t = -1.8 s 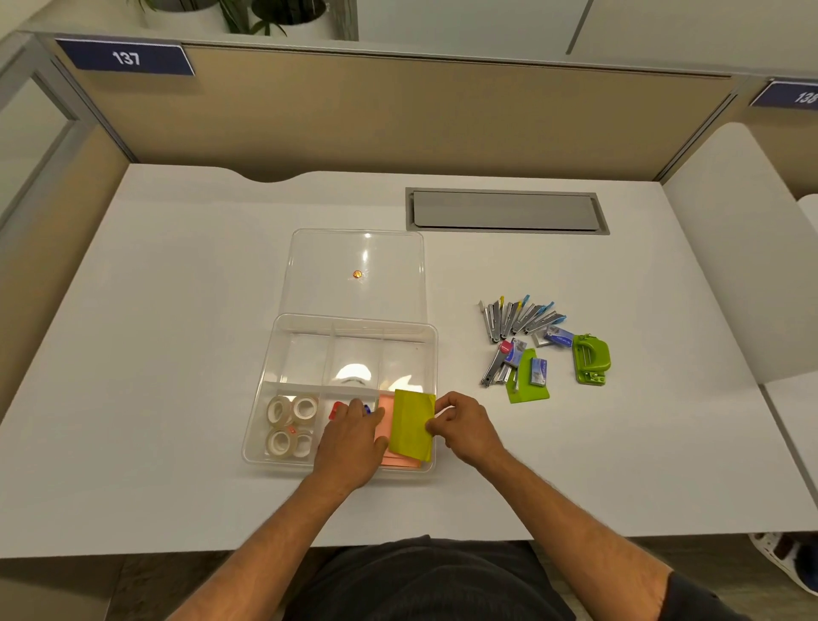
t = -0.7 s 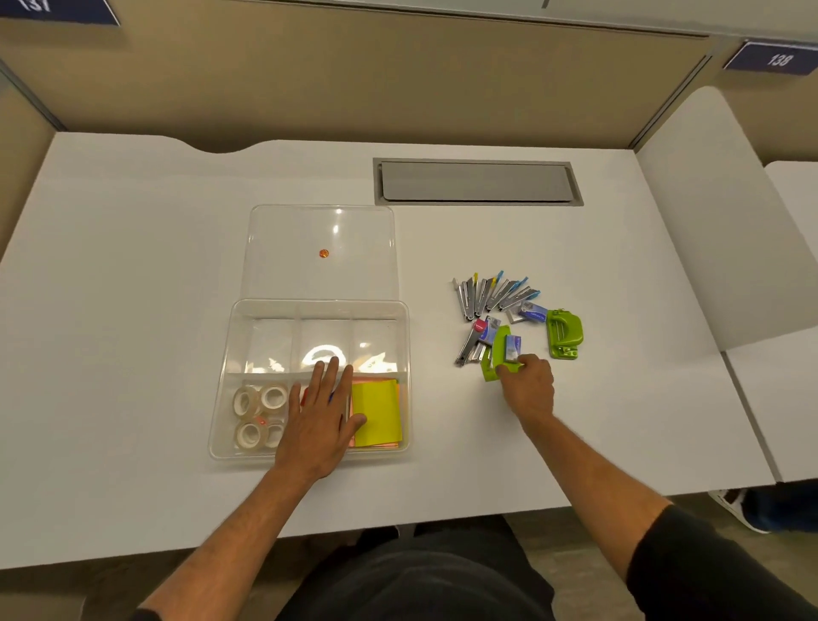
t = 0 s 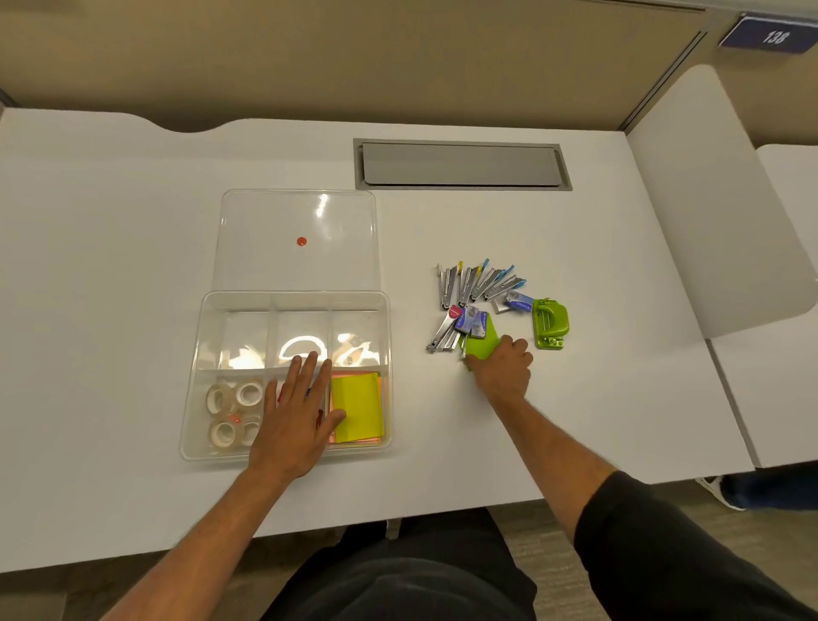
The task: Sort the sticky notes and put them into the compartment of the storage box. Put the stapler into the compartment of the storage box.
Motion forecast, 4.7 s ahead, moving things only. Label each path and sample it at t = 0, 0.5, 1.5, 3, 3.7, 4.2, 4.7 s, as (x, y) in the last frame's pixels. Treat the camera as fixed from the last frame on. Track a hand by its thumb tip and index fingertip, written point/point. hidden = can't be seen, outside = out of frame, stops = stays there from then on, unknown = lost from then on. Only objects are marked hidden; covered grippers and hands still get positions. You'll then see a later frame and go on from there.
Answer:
green sticky note pad: (482, 341) (479, 348) (367, 378) (354, 405) stops
left hand: (340, 407)/(324, 363) (342, 409)/(322, 362) (334, 391)/(336, 370) (336, 408)/(322, 365) (453, 339)/(465, 311) (456, 329)/(473, 305) (489, 339)/(480, 314)
right hand: (468, 360)/(503, 348) (496, 344)/(491, 361) (387, 389)/(383, 355) (402, 378)/(398, 374) (520, 347)/(514, 343) (541, 342)/(537, 337) (529, 307)/(525, 287)

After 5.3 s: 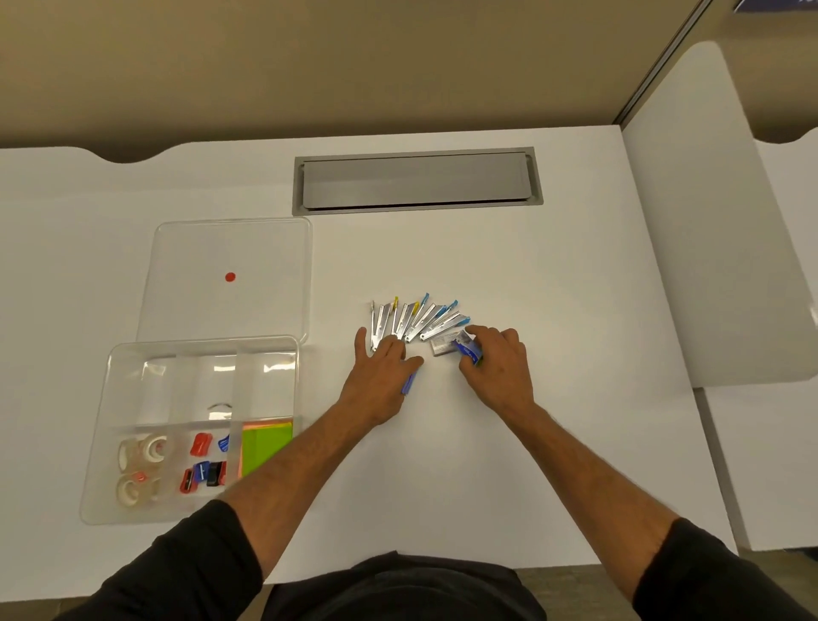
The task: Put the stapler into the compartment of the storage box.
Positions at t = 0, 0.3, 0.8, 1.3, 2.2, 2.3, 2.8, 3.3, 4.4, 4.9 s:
bunch of blue staple boxes: (408, 382) (405, 379) (389, 389) (338, 417) (122, 456) (110, 451) (104, 416) (137, 400) hidden hidden
bunch of blue and grey staple boxes: (461, 346) (452, 342) (447, 346) (400, 387) (174, 471) (161, 468) (166, 445) (181, 440) (175, 431) (136, 434)
left hand: (396, 391)/(414, 360) (403, 394)/(409, 357) (396, 407)/(397, 363) (350, 434)/(346, 386) (140, 483)/(136, 427) (129, 482)/(127, 425) (127, 433)/(112, 403) (142, 411)/(146, 375) (137, 407)/(156, 387) (122, 452)/(119, 403)
right hand: (462, 359)/(471, 332) (453, 345)/(463, 326) (438, 355)/(455, 337) (385, 401)/(399, 368) (140, 446)/(149, 459) (127, 451)/(132, 460) (149, 446)/(161, 454) (168, 442)/(176, 450) (160, 429)/(174, 435) (119, 431)/(126, 441)

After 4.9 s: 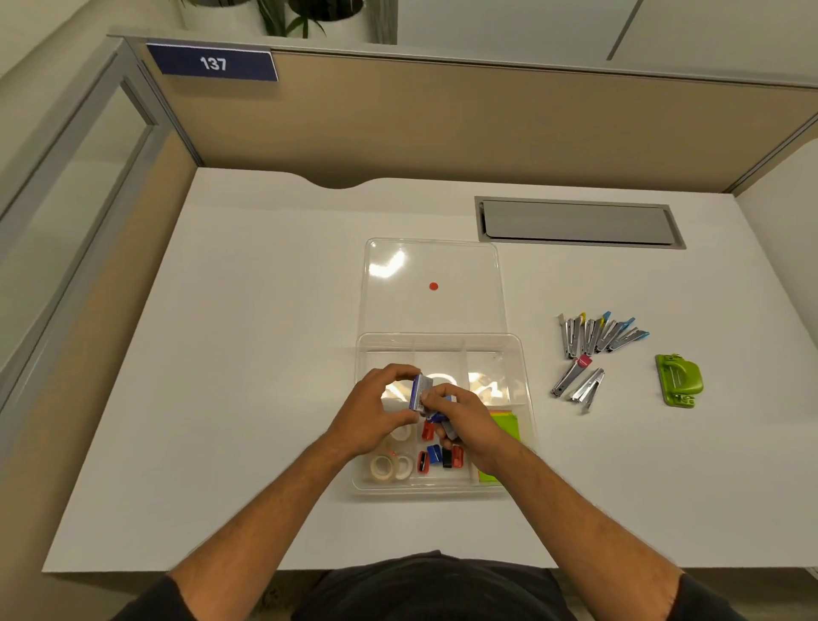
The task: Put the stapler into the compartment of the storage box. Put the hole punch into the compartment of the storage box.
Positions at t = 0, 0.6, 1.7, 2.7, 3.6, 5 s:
bunch of blue and grey staple boxes: (432, 401) (457, 412) (410, 401) (406, 377) (402, 385) (402, 385)
left hand: (417, 417)/(418, 372) (403, 397)/(401, 358) (410, 406)/(414, 387) (376, 385)/(373, 361) (399, 405)/(387, 374) (553, 422)/(535, 372)
right hand: (421, 397)/(421, 406) (440, 401)/(436, 405) (399, 372)/(399, 374) (406, 374)/(414, 350) (421, 405)/(424, 374) (694, 382)/(701, 369)

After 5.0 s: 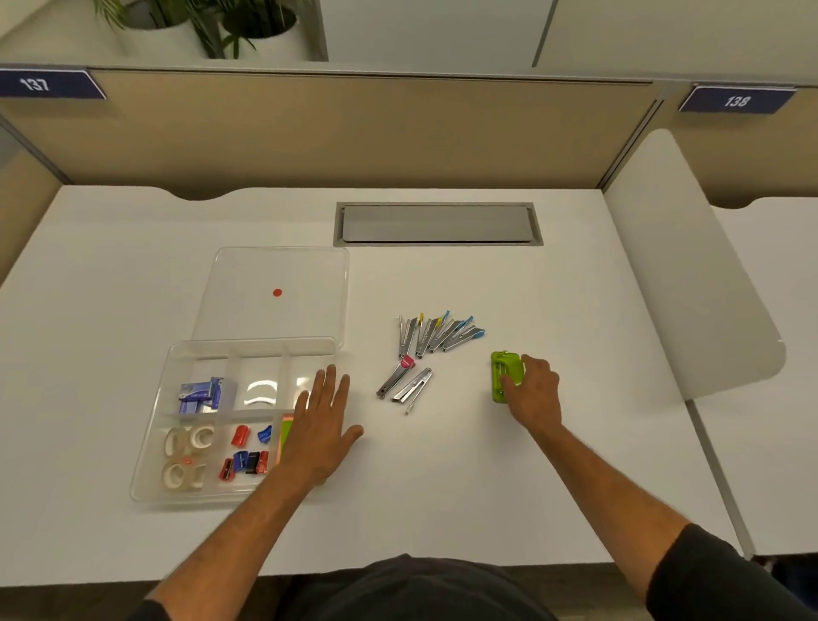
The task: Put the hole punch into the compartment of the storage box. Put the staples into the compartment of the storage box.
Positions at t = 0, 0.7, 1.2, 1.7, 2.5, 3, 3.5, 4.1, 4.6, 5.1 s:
green hole punch: (507, 375) (469, 370) (338, 373) (313, 376) (318, 383) stops
left hand: (358, 425)/(341, 375) (329, 423)/(314, 377) (221, 426)/(212, 382) (198, 432)/(189, 388) (203, 432)/(193, 391) (199, 432)/(196, 393) (206, 426)/(197, 386) (345, 400)/(345, 368) (399, 371)/(398, 366) (389, 378)/(389, 372)
right hand: (507, 379)/(522, 365) (473, 373)/(479, 365) (344, 379)/(348, 371) (309, 380)/(319, 372) (319, 386)/(318, 367) (311, 395)/(311, 366) (305, 398)/(304, 373) (421, 400)/(413, 387) (469, 421)/(459, 408) (437, 399)/(426, 381)

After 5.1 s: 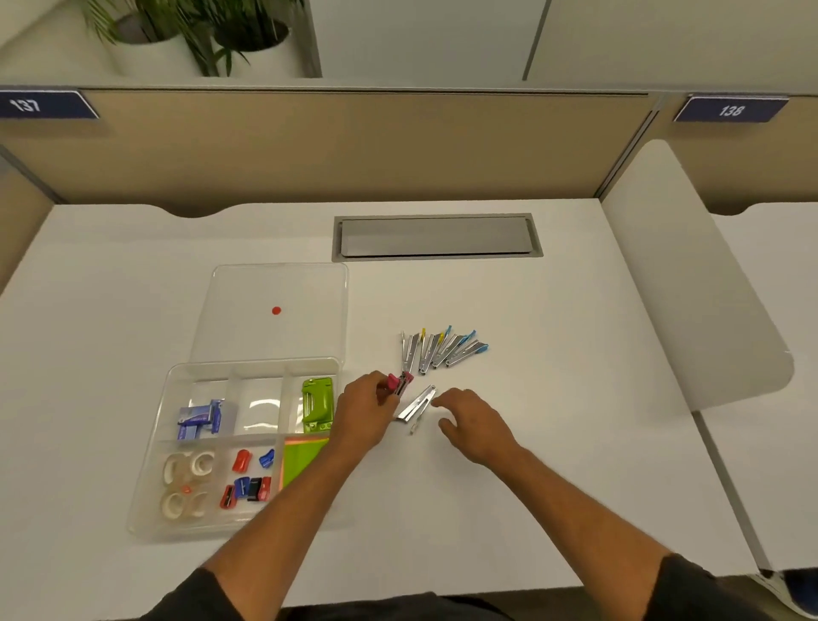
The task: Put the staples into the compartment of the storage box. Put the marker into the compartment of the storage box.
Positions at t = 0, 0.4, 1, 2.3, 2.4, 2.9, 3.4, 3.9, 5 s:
pink-tipped metal stapler: (396, 387) (360, 414) (295, 411) (237, 415) (235, 417) (235, 418) (231, 414) hidden (234, 407)
white-tipped metal stapler: (417, 407) (408, 418) (374, 387) (266, 392) (260, 392) (251, 411) (245, 414) hidden (248, 408)
left hand: (393, 398)/(393, 392) (364, 419)/(354, 405) (300, 415)/(286, 405) (240, 397)/(246, 382) (240, 396)/(246, 383) (233, 401)/(240, 397) (233, 405)/(244, 386) (243, 396)/(255, 361) (373, 385)/(380, 358)
right hand: (442, 419)/(430, 399) (428, 425)/(413, 420) (368, 397)/(373, 400) (268, 391)/(275, 387) (259, 392)/(265, 382) (255, 393)/(259, 383) (248, 399)/(259, 384) (285, 383)/(284, 368) (439, 359)/(435, 351)

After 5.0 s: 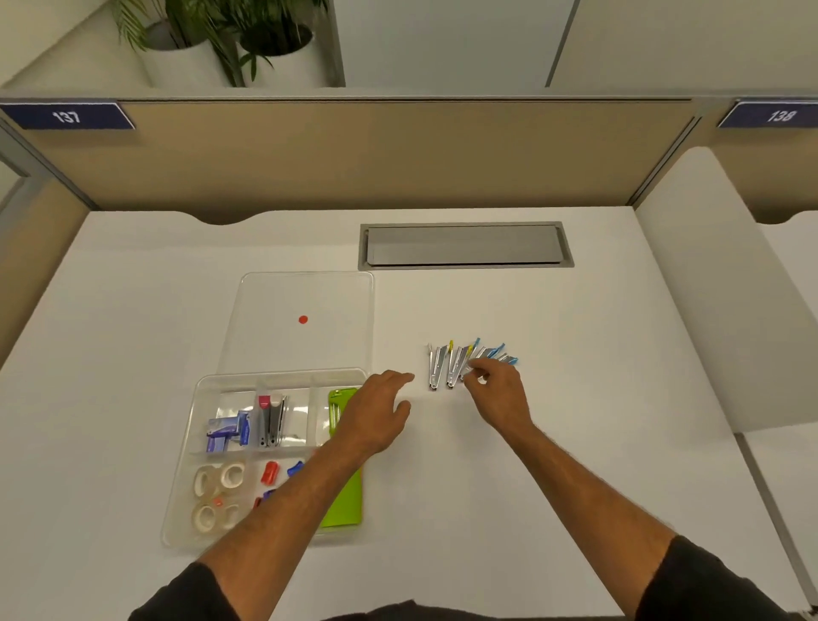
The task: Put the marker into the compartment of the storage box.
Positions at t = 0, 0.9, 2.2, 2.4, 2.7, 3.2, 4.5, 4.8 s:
grey-tipped metal stapler: (435, 366) (432, 367) (336, 410) (315, 427) (283, 422) (280, 414) (292, 421) (291, 421)
yellow-tipped metal stapler: (454, 365) (458, 377) (390, 401) (359, 416) (334, 433) (341, 427) (291, 420) (294, 421)
left hand: (405, 401)/(411, 373) (432, 363)/(424, 341) (347, 427)/(338, 395) (324, 434)/(309, 407) (292, 437)/(279, 385) (281, 415)/(281, 390) (280, 408)/(290, 392) (279, 408)/(288, 392)
right hand: (471, 376)/(467, 367) (454, 351)/(460, 359) (404, 387)/(411, 388) (375, 401)/(379, 400) (350, 416)/(351, 414) (355, 410)/(355, 408) (291, 406)/(293, 406) (294, 398)/(295, 397)

